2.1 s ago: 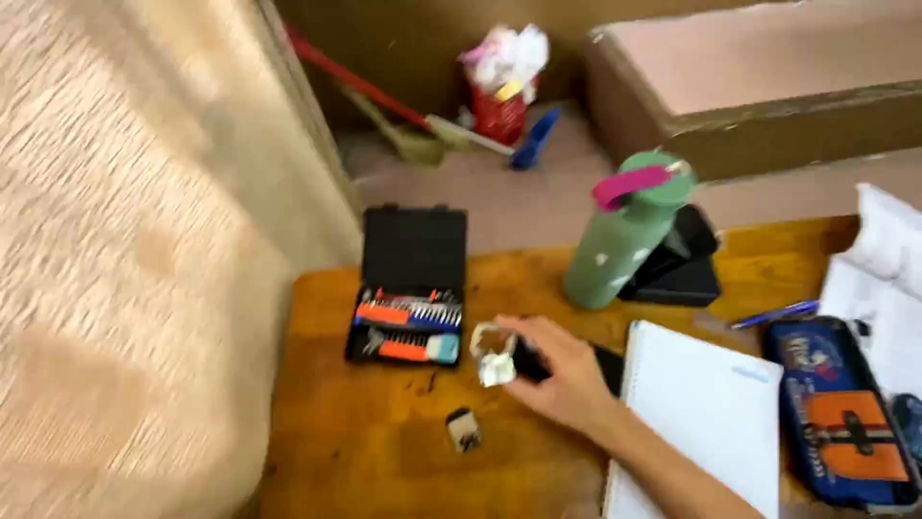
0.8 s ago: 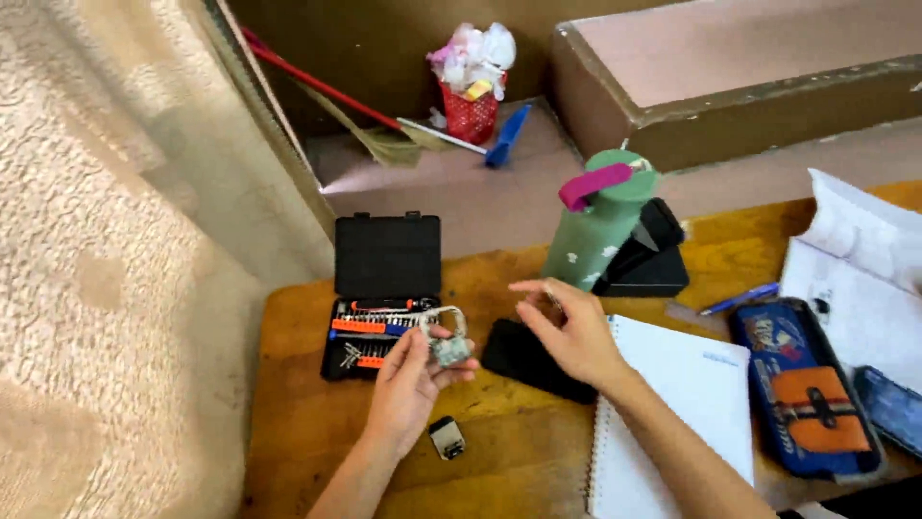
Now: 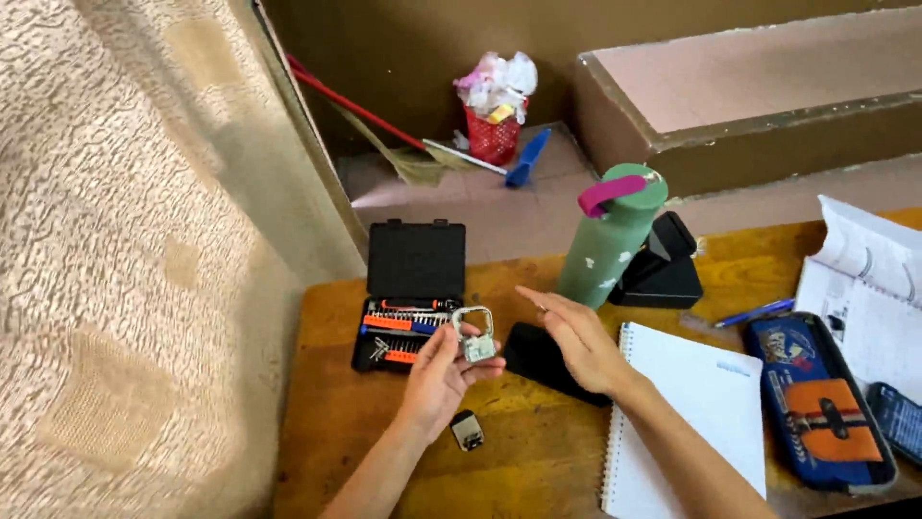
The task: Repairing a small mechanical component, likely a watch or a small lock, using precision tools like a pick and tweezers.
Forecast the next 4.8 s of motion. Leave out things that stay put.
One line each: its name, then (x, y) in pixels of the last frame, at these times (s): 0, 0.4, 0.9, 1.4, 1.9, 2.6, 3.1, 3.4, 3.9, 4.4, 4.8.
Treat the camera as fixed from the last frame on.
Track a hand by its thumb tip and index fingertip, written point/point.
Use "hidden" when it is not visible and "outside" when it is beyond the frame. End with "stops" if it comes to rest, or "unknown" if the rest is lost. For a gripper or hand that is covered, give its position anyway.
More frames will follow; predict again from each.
silver smartwatch case with circuit board: (474, 334) (487, 345) (485, 343) (485, 348) (457, 329) (463, 335) (482, 356) (488, 367) (488, 364) (490, 370) (483, 391)
curved metal tweezers: hidden hidden (522, 337) (566, 277) (557, 285) (545, 296) (531, 344) (537, 370) (532, 377) (527, 360) (540, 347)
black smartphone: (555, 363) (555, 363) (555, 363) (555, 363) (538, 365) stops
left hand: (453, 331)/(478, 332) (467, 342)/(491, 346) (475, 351)/(492, 345) (479, 353)/(494, 349) (448, 333)/(465, 329) (453, 340)/(471, 334) (469, 364)/(491, 357) (487, 383)/(499, 366) (504, 401)/(501, 363) (508, 415)/(502, 373) (468, 418)/(498, 397)
right hand: (543, 309)/(517, 287) (530, 325)/(516, 310) (516, 344)/(513, 328) (553, 302)/(535, 301) (528, 398)/(510, 336) (547, 308)/(535, 260) (517, 359)/(510, 331) (504, 377)/(498, 355) (509, 375)/(503, 371) (527, 366)/(516, 345) (553, 348)/(546, 343)

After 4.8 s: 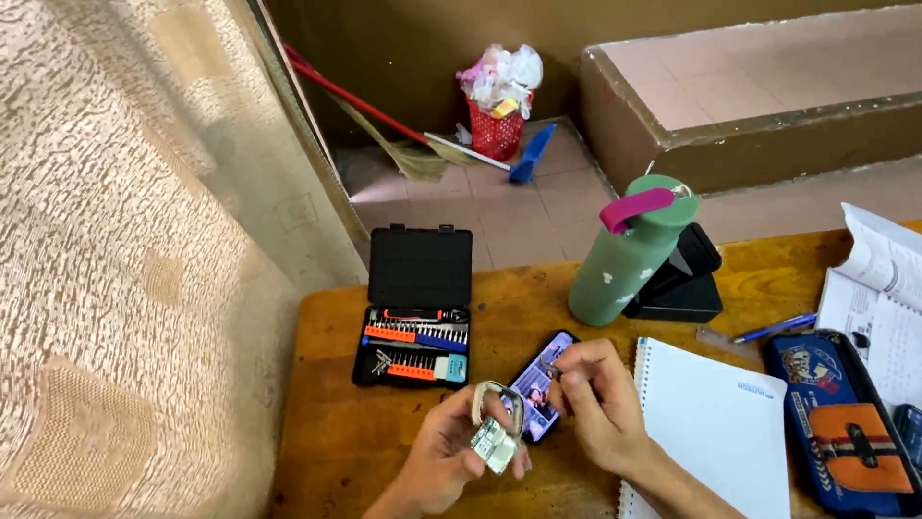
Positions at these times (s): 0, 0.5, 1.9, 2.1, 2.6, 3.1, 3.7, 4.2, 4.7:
silver smartwatch case with circuit board: (496, 425) (516, 490) (516, 447) (522, 439) (526, 422) (525, 424) (520, 422) (518, 417) (512, 415)
curved metal tweezers: (555, 371) (601, 377) (584, 430) (594, 431) (592, 439) (590, 440) (587, 439) (585, 436) (577, 438)
left hand: (480, 459)/(510, 429) (482, 469)/(529, 457) (481, 441)/(515, 416) (491, 424)/(499, 394) (504, 418)/(496, 362) (509, 426)/(506, 418) (495, 421)/(497, 424) (495, 419)/(500, 409) (493, 423)/(487, 405)
right hand: (569, 373)/(562, 367) (580, 383)/(554, 382) (525, 491)/(521, 409) (521, 481)/(528, 404) (517, 452)/(534, 397) (515, 459)/(525, 394) (517, 454)/(525, 389) (512, 452)/(522, 388) (507, 438)/(518, 393)

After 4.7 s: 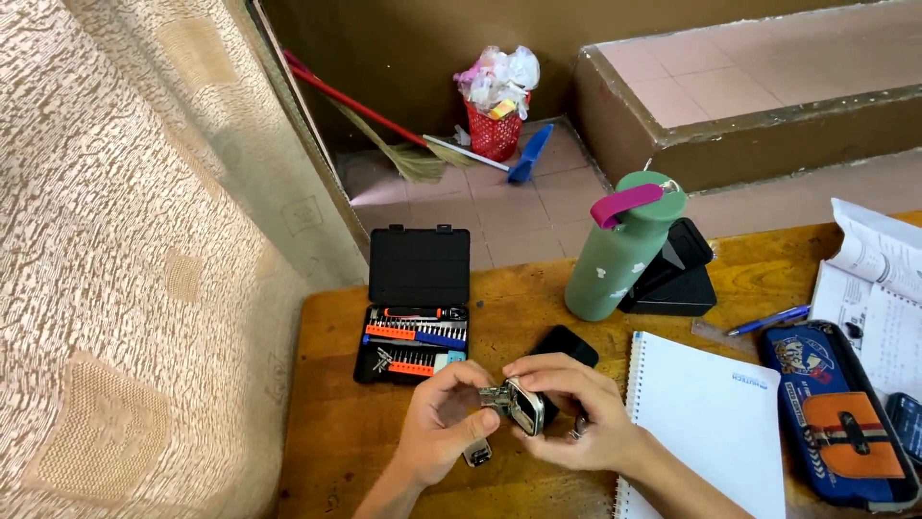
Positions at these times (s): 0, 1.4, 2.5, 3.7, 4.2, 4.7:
silver smartwatch case with circuit board: (516, 405) (499, 399) (493, 395) stops
curved metal tweezers: (579, 425) (557, 420) (539, 411) (538, 404) (563, 321) (534, 344)
left hand: (497, 413)/(491, 396) (510, 411)/(491, 357) (508, 396)/(513, 377) (506, 388)/(511, 374) (508, 387)/(516, 377) (508, 385)/(509, 374)
right hand: (512, 428)/(521, 383) (499, 424)/(499, 376) (496, 416)/(498, 375) (504, 443)/(497, 367) (563, 341)/(566, 288) (543, 362)/(531, 330)

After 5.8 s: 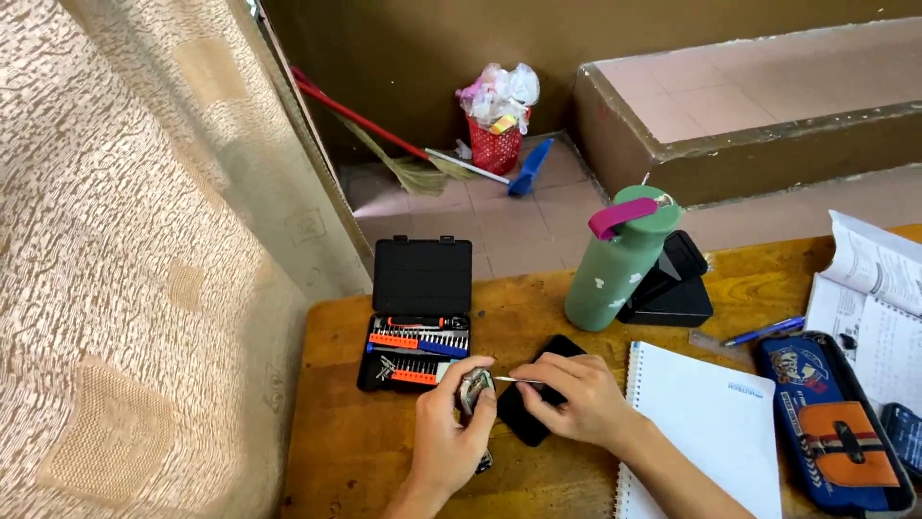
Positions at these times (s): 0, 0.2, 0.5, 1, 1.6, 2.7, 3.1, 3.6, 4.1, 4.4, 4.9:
silver smartwatch case with circuit board: (474, 391) (470, 387) (469, 382) (486, 398) (502, 390) (509, 374) (502, 375) (498, 380) (493, 386) stops
curved metal tweezers: (516, 381) (522, 380) (515, 368) (525, 342) (530, 341) (542, 319) (527, 336) (524, 343) stops
left hand: (492, 389)/(497, 365) (485, 387)/(493, 364) (483, 383)/(490, 360) (499, 398)/(494, 366) (520, 404)/(508, 359) (502, 386)/(500, 364) stops
right hand: (519, 383)/(515, 375) (517, 383)/(512, 380) (521, 373)/(517, 378) (505, 382)/(499, 378) (513, 371)/(512, 365) (534, 341)/(519, 355) (519, 366)/(511, 375) (517, 374)/(511, 383) stops

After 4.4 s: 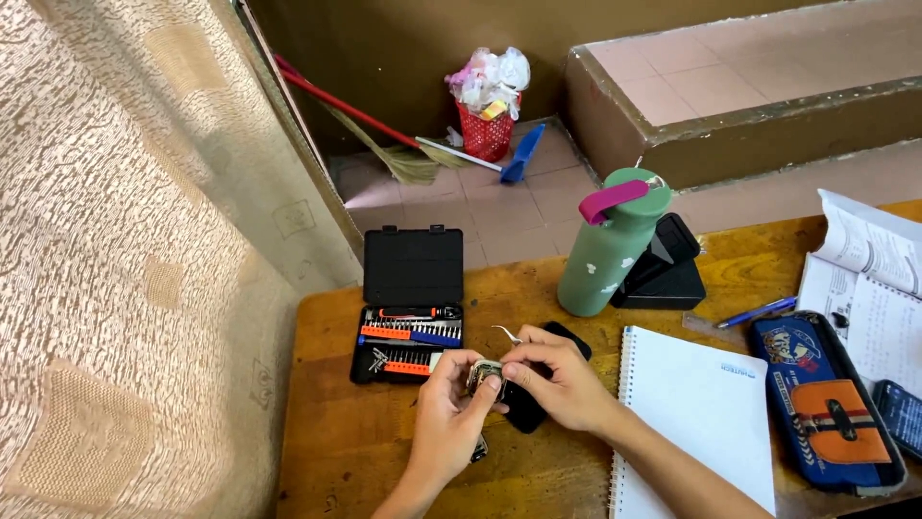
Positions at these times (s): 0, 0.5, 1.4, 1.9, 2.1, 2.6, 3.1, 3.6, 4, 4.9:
silver smartwatch case with circuit board: (484, 378) (487, 379) (491, 381) (486, 381) (486, 384) (485, 382) (475, 379) (472, 379) (466, 374) (462, 372)
curved metal tweezers: (509, 336) (510, 335) (516, 341) (541, 337) (549, 344) (575, 343) (562, 382) (552, 370) (521, 337) (497, 363)
left hand: (497, 378)/(491, 367) (498, 378)/(493, 367) (507, 386)/(496, 367) (500, 380)/(487, 367) (498, 382)/(486, 369) (495, 379)/(487, 368) (487, 377)/(475, 370) (483, 376)/(470, 370) (477, 372)/(465, 365) (473, 370)/(461, 362)
right hand: (502, 366)/(497, 376) (505, 366)/(499, 376) (510, 375)/(498, 367) (549, 340)/(525, 298) (539, 334)/(528, 312) (545, 353)/(531, 349) (522, 374)/(520, 371) (516, 398)/(508, 342) (523, 352)/(511, 329) (507, 363)/(503, 369)

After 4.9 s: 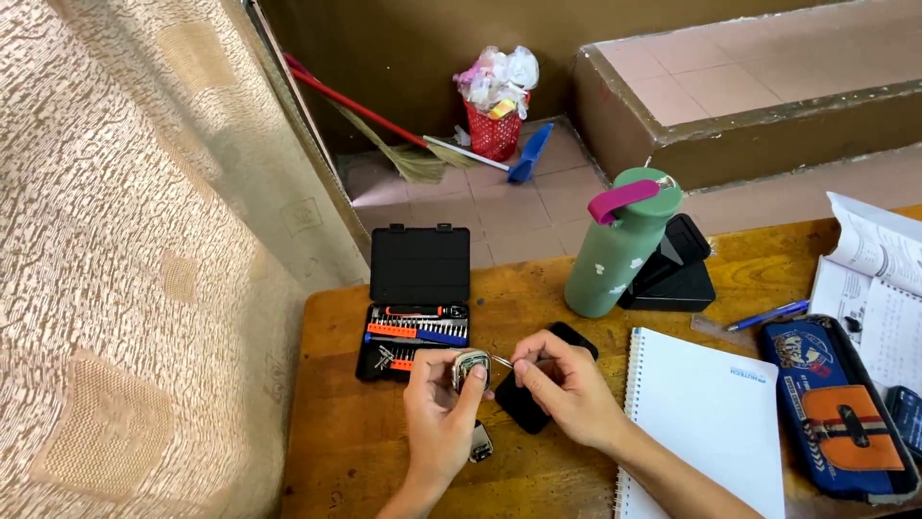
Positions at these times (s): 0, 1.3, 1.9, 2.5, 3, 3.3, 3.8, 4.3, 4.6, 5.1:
silver smartwatch case with circuit board: (470, 371) (479, 372) (483, 369) (471, 361) (481, 358) (485, 358) (488, 357) (494, 357) (496, 358) (507, 382)
curved metal tweezers: (506, 362) (510, 360) (511, 359) (511, 356) (509, 355) (511, 352) (514, 351) (516, 347) (517, 348) (540, 377)
left hand: (482, 369)/(469, 361) (492, 373)/(480, 359) (497, 371)/(489, 355) (486, 360)/(479, 348) (493, 364)/(484, 339) (495, 364)/(484, 339) (501, 370)/(487, 336) (500, 371)/(497, 348) (503, 380)/(501, 356) (514, 406)/(509, 393)
right hand: (515, 362)/(511, 368) (511, 368)/(518, 373) (514, 367)/(518, 370) (513, 365)/(517, 367) (510, 362)/(506, 357) (511, 358)/(500, 356) (514, 356)/(496, 359) (516, 353)/(501, 351) (517, 360)/(507, 340) (533, 383)/(530, 366)

